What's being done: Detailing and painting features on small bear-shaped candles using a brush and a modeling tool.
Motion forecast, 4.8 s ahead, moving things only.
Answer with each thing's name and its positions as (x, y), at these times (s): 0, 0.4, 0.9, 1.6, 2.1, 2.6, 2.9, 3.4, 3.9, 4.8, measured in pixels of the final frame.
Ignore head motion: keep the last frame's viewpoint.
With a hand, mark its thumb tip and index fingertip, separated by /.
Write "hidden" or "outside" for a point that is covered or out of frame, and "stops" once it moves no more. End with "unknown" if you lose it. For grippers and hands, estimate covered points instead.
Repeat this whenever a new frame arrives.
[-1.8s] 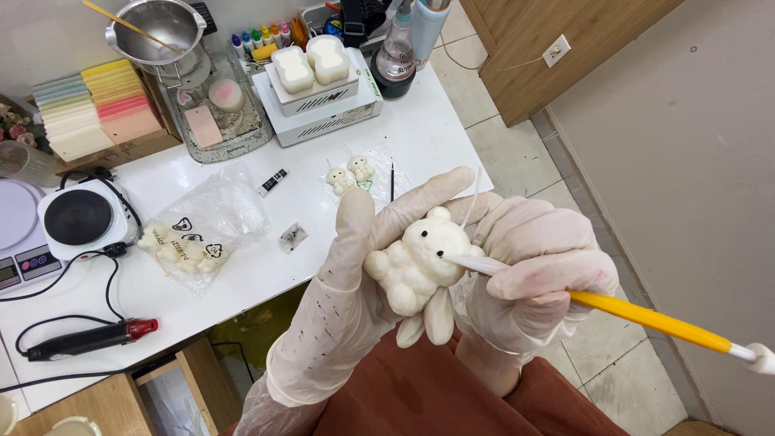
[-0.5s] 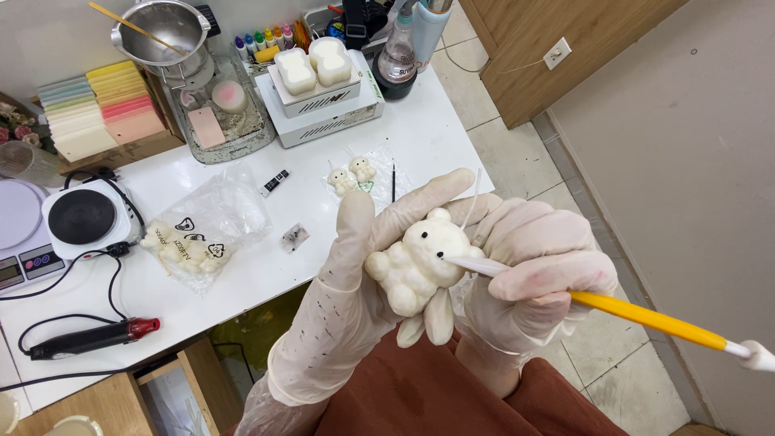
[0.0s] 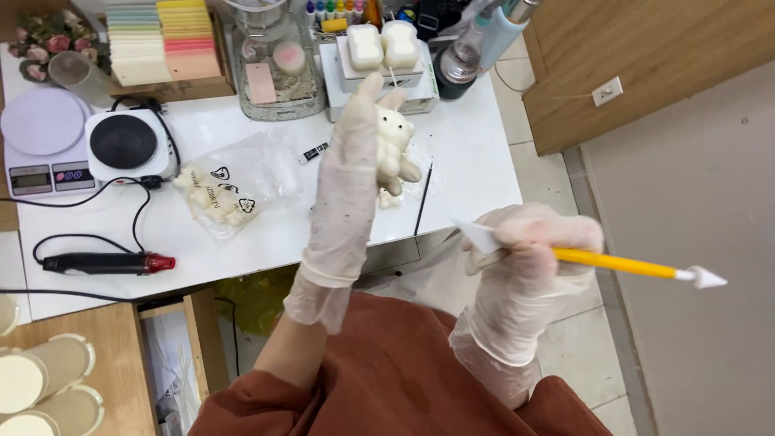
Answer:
white bear candle with painted eyes: (391, 143) (349, 109) (310, 109) (254, 124) (385, 249) (409, 282) (406, 274) (399, 268) stops
yellow modeling tool with white tips: (596, 259) (478, 249) (455, 273) (398, 366) (614, 320) (683, 353) (651, 336) (624, 316) (619, 315) (611, 324)
left hand: (355, 102)/(371, 74) (382, 97)/(312, 48) (337, 90)/(266, 47) (284, 98)/(189, 53) (299, 160)/(437, 157) (311, 166)/(480, 188) (307, 168)/(477, 197) (299, 161)/(468, 190) (301, 157)/(469, 189) (303, 165)/(467, 185)
right hand: (536, 242)/(526, 233) (419, 232)/(430, 230) (395, 251)/(408, 248) (341, 302)/(321, 302) (521, 286)/(515, 285) (580, 344)/(543, 309) (547, 318)/(518, 293) (513, 303)/(493, 279) (521, 306)/(494, 283) (520, 319)/(487, 287)

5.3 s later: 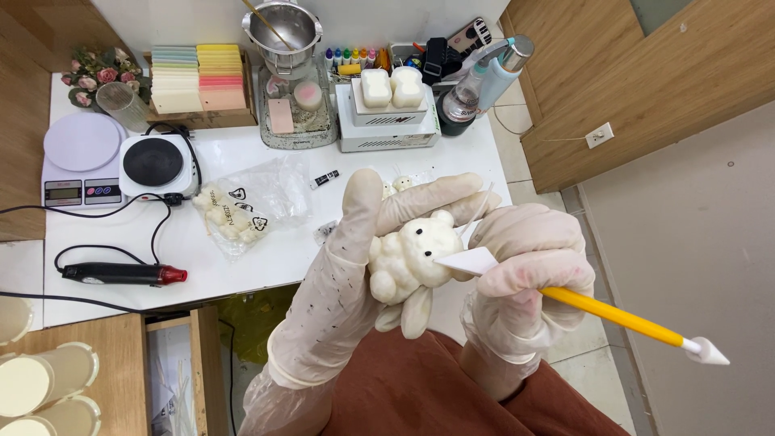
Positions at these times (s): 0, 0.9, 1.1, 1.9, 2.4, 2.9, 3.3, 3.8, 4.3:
white bear candle with painted eyes: (413, 257) (406, 199) (395, 174) (423, 178) (476, 221) (491, 227) (489, 228) (494, 229) (497, 229)
yellow modeling tool with white tips: (590, 305) (561, 324) (519, 334) (572, 350) (625, 296) stops
left hand: (345, 160)/(470, 192) (363, 150)/(406, 125) (365, 148)/(370, 96) (389, 149)/(402, 93) (411, 207)/(469, 129) (437, 205)/(494, 137) (429, 203)/(495, 138) (440, 197)/(502, 141) (443, 201)/(505, 139)
right hand: (518, 303)/(496, 278) (497, 322)/(480, 293) (455, 329)/(441, 308) (514, 325)/(503, 303) (568, 269)/(547, 268) (568, 270)/(547, 269) (567, 272)/(545, 271) (568, 273)/(548, 271) (576, 274)/(549, 269)

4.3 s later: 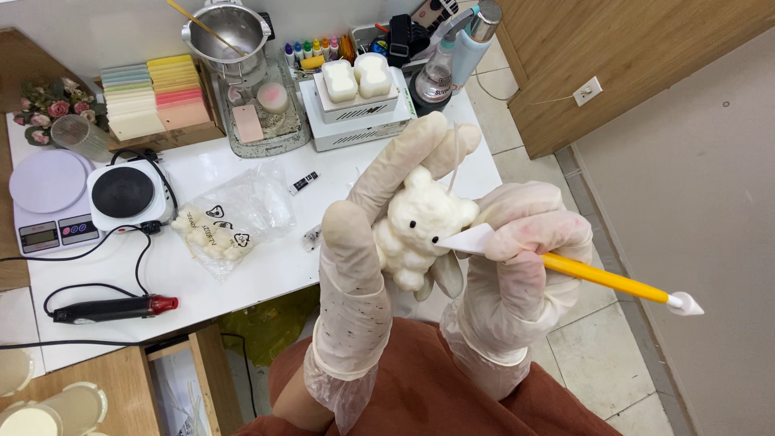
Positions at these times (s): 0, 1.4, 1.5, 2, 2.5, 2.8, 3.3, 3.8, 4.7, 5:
white bear candle with painted eyes: (419, 229) (347, 186) (361, 196) (371, 234) (381, 234) (381, 234) (384, 233) (389, 225) stops
yellow modeling tool with white tips: (578, 270) (502, 282) (530, 296) (590, 291) stops
left hand: (327, 222)/(428, 125) (290, 193)/(315, 115) (312, 153)/(337, 102) (297, 290)/(339, 138) (307, 290)/(339, 135) (311, 289)/(337, 132) (309, 282)/(344, 132) (305, 260)/(345, 131) stops
right hand: (520, 256)/(501, 252) (403, 262)/(404, 268) (423, 263)/(423, 278) (520, 244)/(500, 255) (499, 231)/(493, 250) (494, 236)/(490, 252) (494, 232)/(489, 254) (497, 252)/(483, 252) stops

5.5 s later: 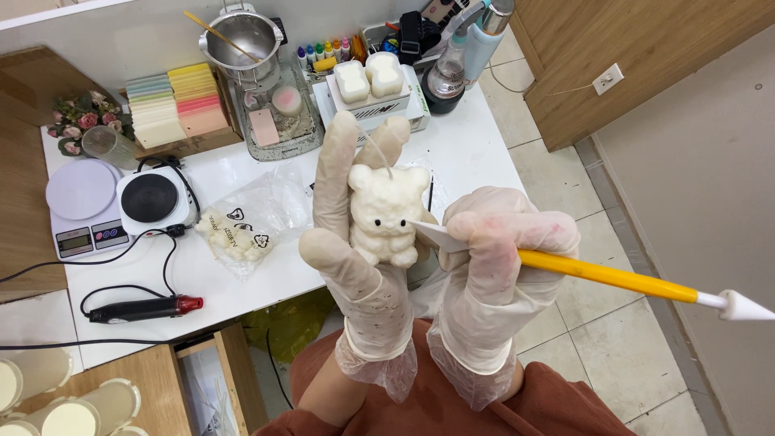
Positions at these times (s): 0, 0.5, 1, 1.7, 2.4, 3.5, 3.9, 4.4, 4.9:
white bear candle with painted eyes: (386, 216) (386, 216) (383, 215) (298, 178) (322, 197) (258, 222) (274, 221) (312, 211) (402, 231)
yellow modeling tool with white tips: (587, 271) (588, 272) (590, 272) (565, 214) (463, 223) (369, 223) (355, 225) (356, 217) (356, 209)
left hand: (300, 255)/(345, 122) (296, 253)/(344, 122) (293, 257)/(341, 123) (225, 193)/(269, 124) (277, 190)/(310, 158) (213, 220)/(246, 189) (231, 216)/(263, 187) (272, 199)/(303, 177) (368, 205)/(409, 198)
right hand: (492, 232)/(485, 236) (493, 228)/(484, 235) (491, 229)/(481, 236) (516, 169)/(509, 174) (441, 189)/(437, 179) (367, 236)/(384, 240) (361, 233)/(378, 236) (375, 240)/(383, 236) (410, 258)/(443, 202)

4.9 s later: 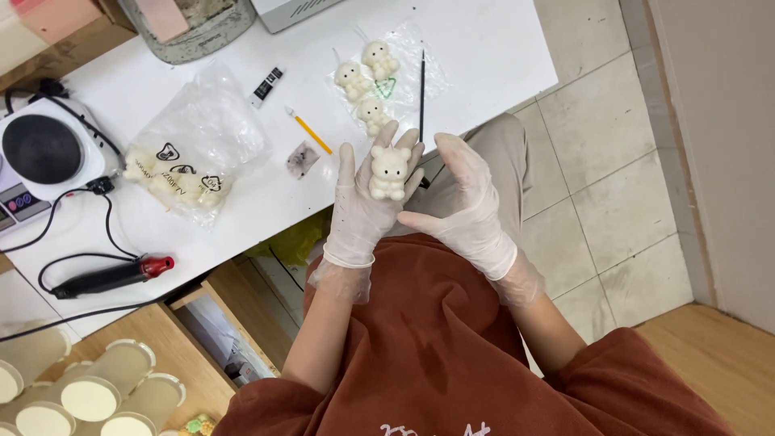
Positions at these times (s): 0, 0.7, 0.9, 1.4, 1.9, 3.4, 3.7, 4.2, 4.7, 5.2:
white bear candle with painted eyes: (389, 173) (409, 184) (408, 186) (410, 187) (407, 185) (409, 110) (408, 109) (401, 95) stops
left hand: (339, 144)/(392, 122) (372, 152)/(417, 140) (371, 155)/(415, 144) (368, 159)/(413, 152) (366, 160)/(413, 150) (323, 179)/(364, 168) (327, 181)/(368, 171) (327, 180)/(369, 169) (326, 183)/(369, 172) (312, 182)/(357, 168)
right hand: (404, 212)/(448, 144) (405, 214)/(425, 134) (404, 215)/(420, 135) (402, 217)/(418, 131) (404, 212)/(416, 133) (414, 129)/(396, 75) (414, 124)/(396, 78) (411, 127)/(423, 61) (408, 123)/(417, 69) (413, 129)/(435, 76)

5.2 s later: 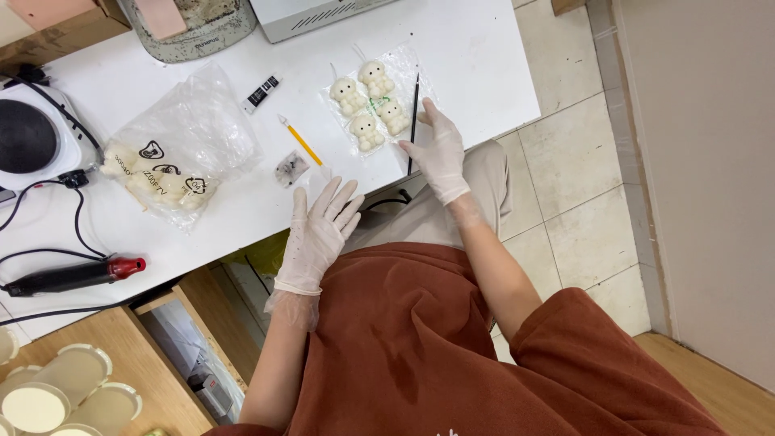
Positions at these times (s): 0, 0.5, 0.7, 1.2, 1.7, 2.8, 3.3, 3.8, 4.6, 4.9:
clear plastic bag of bear candles: (180, 147) (180, 147) (180, 147) (194, 146) (186, 142) (193, 137) (213, 163) (215, 156) (227, 155) (191, 158)
plain white bear candle: hidden hidden hidden hidden hidden hidden hidden hidden (299, 151) (301, 206)
left hand: (295, 189)/(341, 179) (221, 209)/(265, 182) (207, 221)/(251, 191) (165, 244)/(205, 216) (162, 219)/(146, 213) (188, 221)/(166, 197) (166, 214)/(162, 210) (171, 215)/(170, 211) (185, 222)/(150, 204) (218, 202)/(247, 160)
right hand: (399, 147)/(424, 99) (400, 140)/(404, 114) (302, 149)/(300, 130) (186, 144)/(200, 143) (198, 142)/(212, 125) (197, 138)/(200, 135) (206, 207)/(201, 168) (196, 208)/(222, 180) (314, 131)/(305, 177) (302, 200)/(299, 224)

